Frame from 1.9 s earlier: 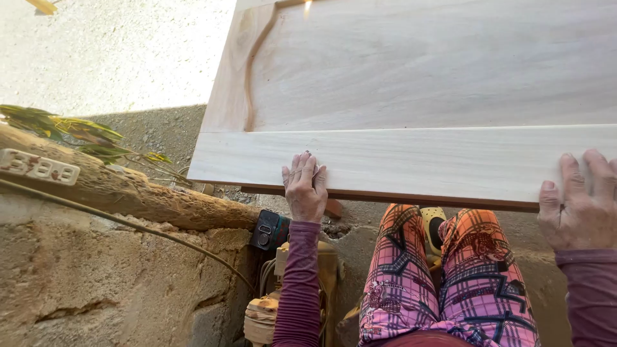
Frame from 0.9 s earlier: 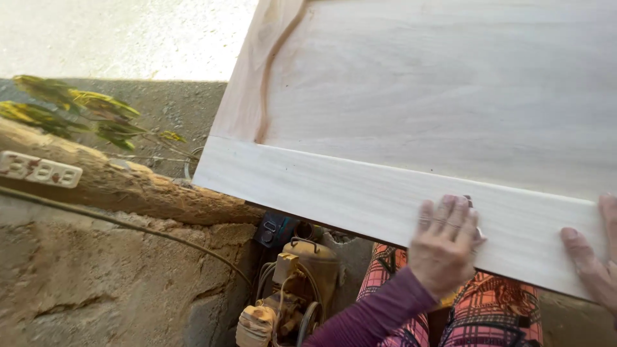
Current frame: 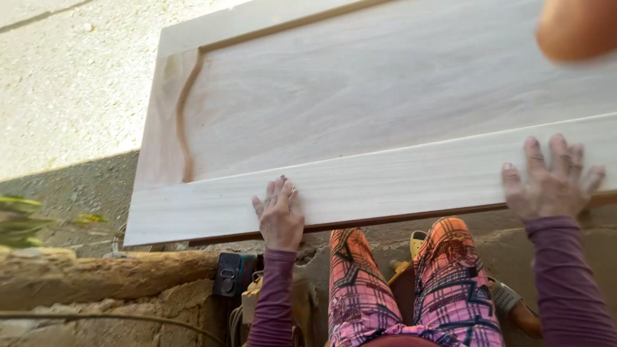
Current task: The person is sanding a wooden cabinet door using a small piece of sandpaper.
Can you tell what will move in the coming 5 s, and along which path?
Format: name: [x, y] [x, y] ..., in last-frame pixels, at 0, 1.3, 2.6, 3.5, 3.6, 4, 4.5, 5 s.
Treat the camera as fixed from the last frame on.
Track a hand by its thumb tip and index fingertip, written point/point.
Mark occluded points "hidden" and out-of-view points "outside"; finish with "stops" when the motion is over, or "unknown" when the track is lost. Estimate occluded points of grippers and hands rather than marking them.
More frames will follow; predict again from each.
small piece of sandpaper: [283, 181] hidden [358, 191] [237, 190] [245, 189] [277, 184] [318, 178] [360, 171]
left hand: [305, 193]/[297, 180] [298, 203]/[286, 191] [369, 204]/[354, 188] [268, 190]/[262, 189] [277, 186]/[270, 188] [288, 186]/[279, 180] [339, 180]/[331, 173] [359, 176]/[352, 171]
right hand: [511, 166]/[536, 142] [491, 168]/[519, 139] [387, 219]/[395, 174] [385, 218]/[394, 171] [384, 218]/[394, 171] [386, 218]/[397, 171] stops

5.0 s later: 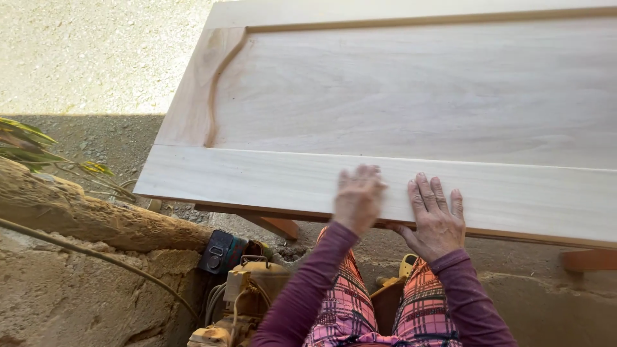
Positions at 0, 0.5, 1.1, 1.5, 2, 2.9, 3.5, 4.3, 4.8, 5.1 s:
small piece of sandpaper: [374, 174] [373, 170] [304, 165] [164, 155] [148, 150] [192, 173] [188, 188] [296, 200] [286, 200] [396, 218]
left hand: [372, 179]/[366, 173] [373, 179]/[363, 167] [301, 173]/[298, 167] [181, 151]/[182, 158] [160, 150]/[161, 156] [195, 172]/[195, 173] [197, 193]/[198, 192] [303, 211]/[305, 203] [297, 211]/[304, 208] [391, 224]/[391, 214]
right hand: [389, 226]/[413, 181] [392, 227]/[415, 181] [390, 228]/[418, 178] [431, 200]/[466, 170] [438, 198]/[470, 171] [446, 198]/[482, 169] [449, 200]/[485, 171] [452, 196]/[486, 169] [511, 195]/[550, 172] [523, 196]/[564, 172]

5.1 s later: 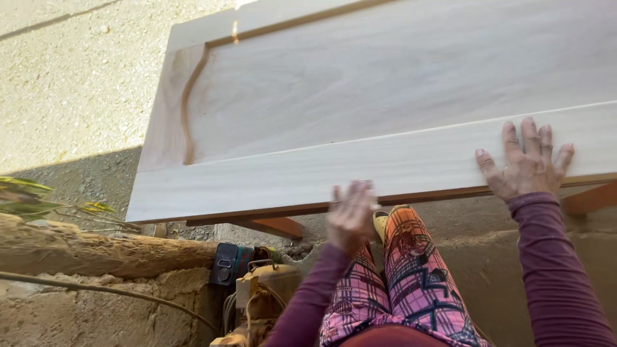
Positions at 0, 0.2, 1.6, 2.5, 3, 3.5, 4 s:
small piece of sandpaper: [368, 189] [281, 195] [398, 188] [283, 194] [288, 176] [342, 164] [397, 153]
left hand: [364, 195]/[364, 187] [295, 203]/[297, 196] [386, 194]/[385, 185] [297, 202]/[293, 193] [307, 185]/[300, 175] [351, 172]/[340, 158] [394, 159]/[388, 146]
right hand: [483, 147]/[517, 118] [493, 146]/[530, 117] [499, 148]/[533, 125] [500, 149]/[535, 124] [501, 147]/[537, 123] [499, 149]/[534, 122] [498, 146]/[529, 118]

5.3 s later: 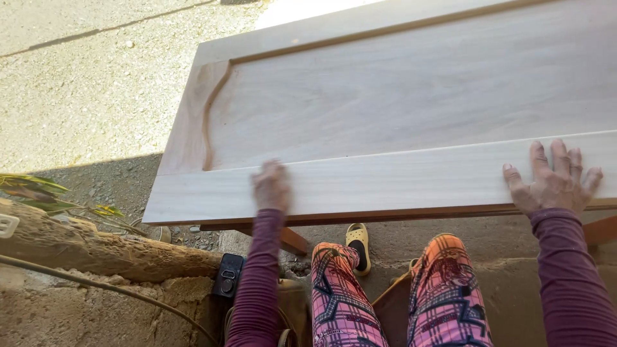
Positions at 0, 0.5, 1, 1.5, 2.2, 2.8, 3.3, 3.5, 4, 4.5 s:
small piece of sandpaper: [275, 165] [349, 161] [342, 159] [335, 157] [435, 151] [366, 161] [309, 169] [412, 179] [339, 187] [271, 195]
left hand: [280, 169]/[280, 167] [345, 168]/[340, 164] [329, 171]/[326, 173] [350, 164]/[347, 162] [449, 165]/[439, 154] [399, 175]/[388, 167] [328, 174]/[322, 174] [405, 184]/[398, 180] [342, 184]/[334, 187] [293, 194]/[290, 195]
right hand: [509, 167]/[541, 142] [512, 168]/[544, 142] [516, 158]/[553, 137] [548, 156]/[592, 138] [549, 153]/[592, 137] [556, 154]/[600, 135] [562, 152]/[607, 135] [565, 152]/[610, 136] [574, 145]/[606, 138] [567, 150]/[567, 150]

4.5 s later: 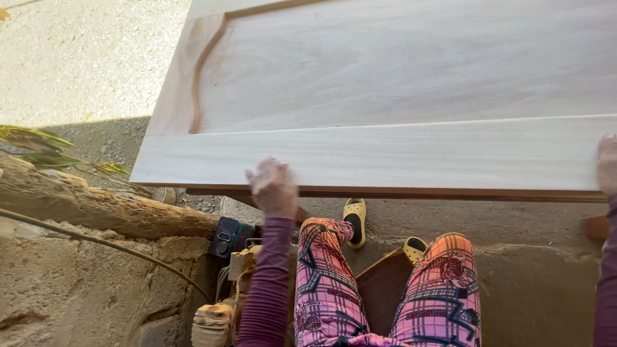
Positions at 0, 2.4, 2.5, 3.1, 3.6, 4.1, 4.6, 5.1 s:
small piece of sandpaper: [271, 161] hidden [442, 150] [401, 138] [363, 127] [324, 115] [322, 122] [273, 135]
left hand: [294, 162]/[291, 163] [381, 146]/[369, 138] [434, 149]/[423, 142] [398, 138]/[391, 138] [322, 119]/[318, 128] [332, 120]/[330, 129] [333, 123]/[331, 127] [325, 131]/[323, 131]

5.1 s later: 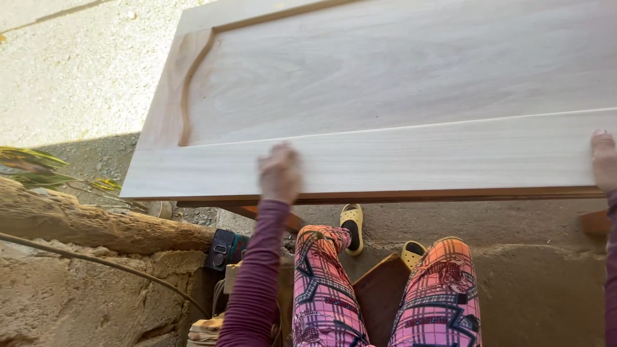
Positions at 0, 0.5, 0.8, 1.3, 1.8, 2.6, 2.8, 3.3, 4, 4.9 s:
small piece of sandpaper: [245, 160] [206, 173] [185, 180] [208, 179] [210, 189] [214, 205] [259, 199] [360, 185] [456, 200] [532, 199]
left hand: [294, 153]/[293, 153] [354, 174]/[349, 171] [196, 181]/[194, 177] [217, 181]/[215, 181] [286, 184]/[284, 182] [236, 203]/[237, 202] [360, 202]/[367, 198] [364, 196]/[373, 194] [451, 198]/[453, 182] [535, 198]/[527, 186]
right hand: [599, 132]/[584, 138] [557, 160]/[588, 153] [476, 174]/[526, 139] [398, 162]/[421, 130] [447, 155]/[477, 122] [456, 150]/[482, 120] [456, 151]/[483, 121] [512, 147]/[546, 120] [544, 152]/[568, 126] [580, 154]/[600, 129]

